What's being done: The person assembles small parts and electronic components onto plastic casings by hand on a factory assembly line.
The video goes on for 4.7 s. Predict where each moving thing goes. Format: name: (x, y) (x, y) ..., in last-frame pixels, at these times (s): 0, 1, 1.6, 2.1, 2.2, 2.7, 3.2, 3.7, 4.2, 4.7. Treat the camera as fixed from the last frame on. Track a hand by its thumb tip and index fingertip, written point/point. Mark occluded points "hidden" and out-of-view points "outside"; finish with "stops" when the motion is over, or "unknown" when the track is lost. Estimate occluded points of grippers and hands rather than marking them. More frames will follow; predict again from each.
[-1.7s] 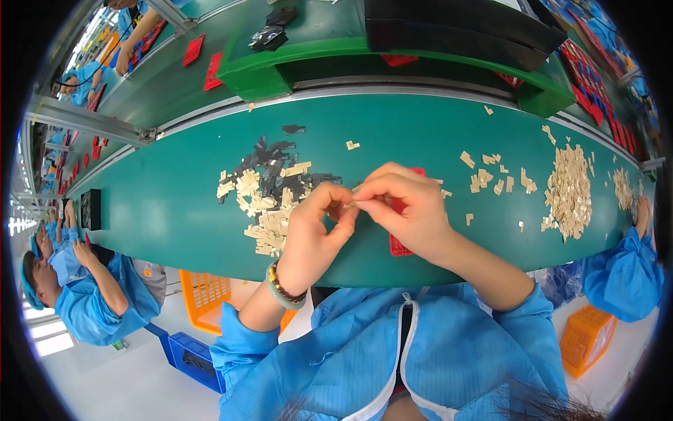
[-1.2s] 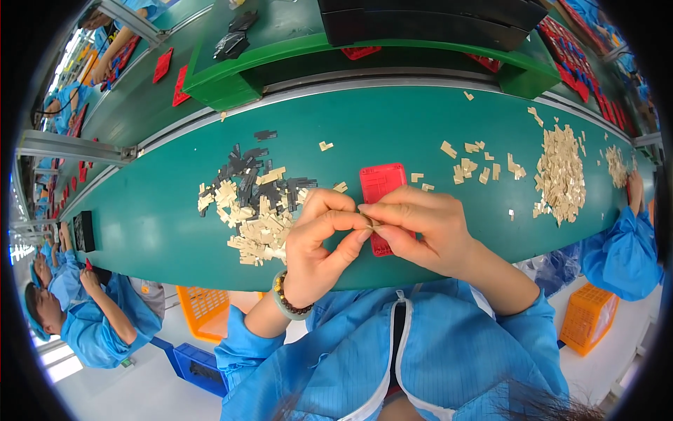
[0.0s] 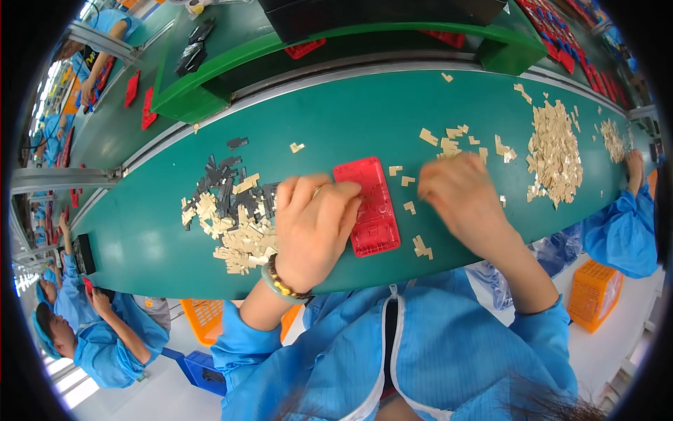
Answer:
red plastic casing: (367, 206) (375, 205) (377, 206) (387, 205) (389, 203) (374, 203) (374, 205) hidden hidden hidden
red plastic casing: (447, 39) (447, 39) (447, 39) (447, 39) (447, 39) (447, 39) (447, 39) (385, 40) (360, 210) (361, 213)
small black adhesive strip: (361, 196) (365, 167) (363, 166) (368, 164) (369, 164) (375, 163) (373, 164) hidden hidden hidden
small black adhesive strip: hidden hidden hidden hidden hidden hidden hidden hidden (240, 186) (359, 228)
left hand: (346, 201)/(353, 185) (377, 222)/(367, 191) (375, 218)/(367, 197) (382, 188)/(373, 166) (381, 182)/(372, 164) (368, 180)/(364, 159) (359, 190)/(363, 156) (252, 178)/(251, 167) (234, 184)/(232, 179) (358, 237)/(356, 233)
right hand: (425, 206)/(426, 192) (371, 161)/(376, 164) (372, 166)/(377, 154) (411, 181)/(412, 163) (411, 223)/(407, 204) (393, 245)/(382, 232) (395, 247)/(386, 234) (431, 52)/(406, 31) (388, 258)/(367, 233) (370, 226)/(366, 210)

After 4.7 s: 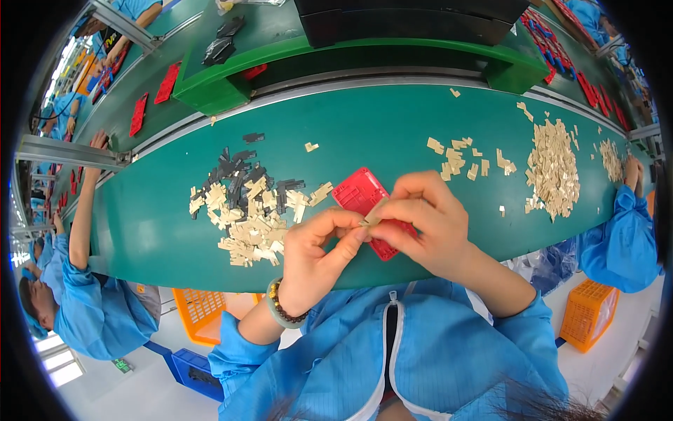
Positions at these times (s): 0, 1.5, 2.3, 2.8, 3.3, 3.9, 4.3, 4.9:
red plastic casing: (370, 208) (366, 208) (373, 210) (373, 211) (387, 202) (378, 221) (373, 210) (267, 68)
red plastic casing: hidden hidden hidden hidden hidden (506, 57) (541, 78) (397, 194)
small black adhesive strip: (367, 223) (345, 174) (357, 186) (353, 185) (367, 174) (363, 180) (360, 183) hidden
left hand: (365, 233)/(363, 229) (331, 208)/(327, 182) (370, 241)/(365, 214) (367, 235)/(365, 212) (367, 216)/(365, 190) (344, 202)/(343, 172) (359, 267)/(364, 237) (249, 152)/(242, 146)
right hand: (378, 222)/(376, 205) (358, 170)/(367, 164) (361, 181)/(368, 183) (360, 191)/(365, 179) (393, 183)/(391, 165) (524, 80)/(524, 70) (547, 94)/(551, 86) (407, 243)/(406, 227)

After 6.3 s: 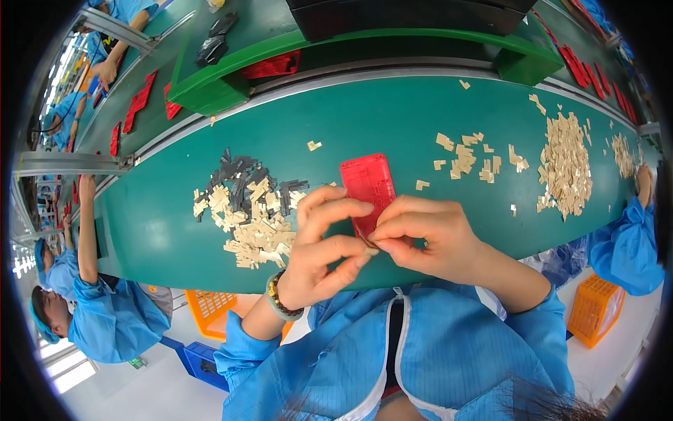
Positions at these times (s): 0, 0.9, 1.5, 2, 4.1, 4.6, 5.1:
red plastic casing: (371, 196) (371, 196) (371, 196) (371, 196) (384, 205) (378, 204) (367, 211)
small black adhesive strip: (367, 242) (360, 214) (356, 197) (365, 151) (367, 166) (366, 163) (372, 169)
left hand: (368, 251)/(365, 244) (387, 281)/(394, 277) (346, 207)/(350, 190) (331, 186)/(329, 151) (376, 217)/(371, 190) (369, 212)/(367, 188) (360, 190)/(357, 161)
right hand: (382, 245)/(378, 237) (443, 172)/(435, 160) (417, 224)/(423, 215) (369, 155)/(374, 146) (371, 161)/(378, 162) (382, 159)/(382, 149) (486, 143)/(485, 126)

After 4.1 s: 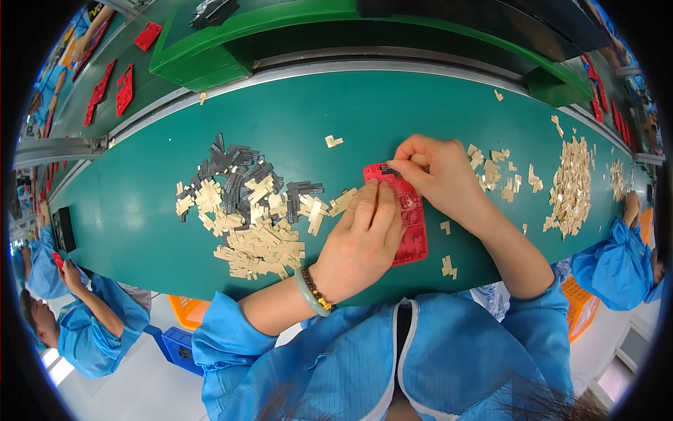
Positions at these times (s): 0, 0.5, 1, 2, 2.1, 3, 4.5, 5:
red plastic casing: (400, 213) (397, 213) (389, 219) (390, 216) (396, 251) hidden hidden hidden
red plastic casing: hidden hidden (595, 92) (580, 181) (543, 192) (406, 189) (402, 200) (402, 200)
small black adhesive strip: (388, 169) (389, 167) (394, 173) (402, 185) (416, 225) hidden hidden hidden
small black adhesive strip: hidden hidden hidden hidden hidden hidden (383, 228) (406, 244)
left hand: (391, 225)/(391, 198) (386, 220)/(389, 196) (377, 195)/(379, 162) (378, 289)/(399, 254) (367, 298)/(383, 278) (327, 206)/(319, 187) (378, 245)/(387, 236) (402, 259)/(406, 254)
right hand: (393, 165)/(400, 165) (408, 165)/(409, 152) (510, 161)/(512, 143) (561, 210)/(569, 211) (529, 224)/(539, 222) (426, 230)/(416, 221) (396, 242)/(400, 231) (417, 246)/(416, 239)

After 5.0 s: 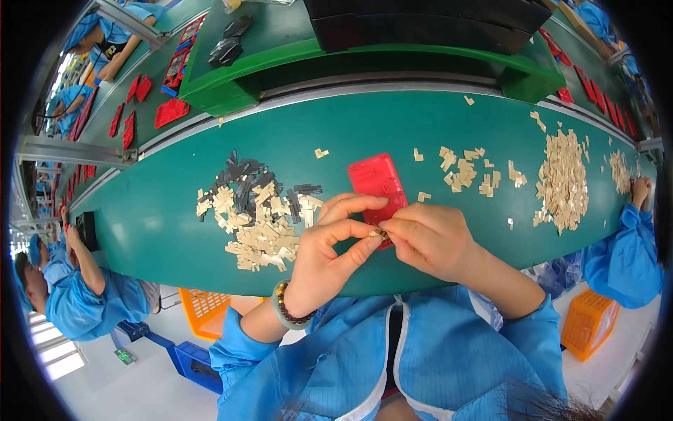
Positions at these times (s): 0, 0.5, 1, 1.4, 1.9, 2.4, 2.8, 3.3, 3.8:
small black adhesive strip: (380, 233) (398, 244) (384, 214) (355, 166) (376, 165) (372, 168) (368, 167) (377, 161) hidden
left hand: (377, 246)/(379, 241) (381, 252)/(390, 240) (366, 224)/(377, 210) (339, 197)/(326, 157) (382, 224)/(376, 192) (382, 221)/(376, 190) (377, 219)/(374, 190) (376, 210)/(374, 183) (377, 184)/(376, 161)
right hand: (392, 236)/(387, 226) (418, 225)/(420, 210) (438, 220)/(440, 211) (374, 181)/(374, 172) (379, 159)/(384, 162) (378, 164)/(383, 165) (376, 163)/(383, 166) (386, 183)/(384, 166) (506, 106)/(509, 87)

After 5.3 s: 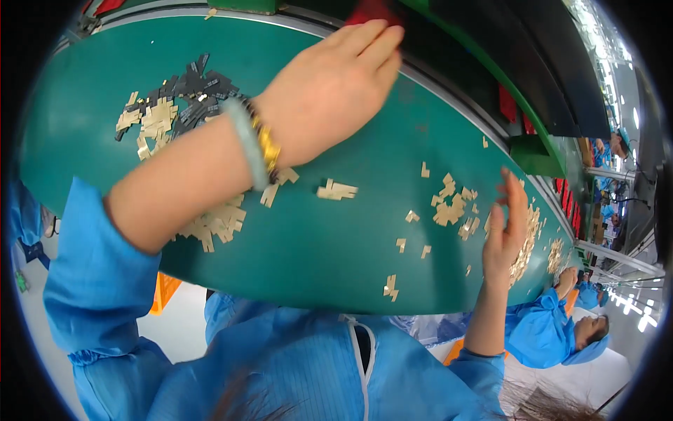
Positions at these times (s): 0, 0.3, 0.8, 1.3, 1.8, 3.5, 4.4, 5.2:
red plastic casing: (370, 15) outside stops
red plastic casing: hidden hidden hidden hidden hidden (458, 210) (393, 226) (393, 226)
small black adhesive strip: hidden hidden hidden hidden (289, 170) (432, 191) (433, 204) (420, 206)
left hand: (379, 108)/(394, 70) (432, 68)/(431, 79) (268, 162)/(268, 148) (284, 147)/(282, 137) (288, 153)/(283, 140) (425, 190)/(431, 190) (418, 210)/(420, 206) (406, 218)/(406, 215)
right hand: (490, 203)/(503, 175) (427, 127)/(431, 78) (471, 120)/(472, 106) (462, 97)/(463, 79) (499, 156)/(492, 148) (463, 242)/(469, 238) (438, 199)/(456, 200) (422, 215)/(425, 208)

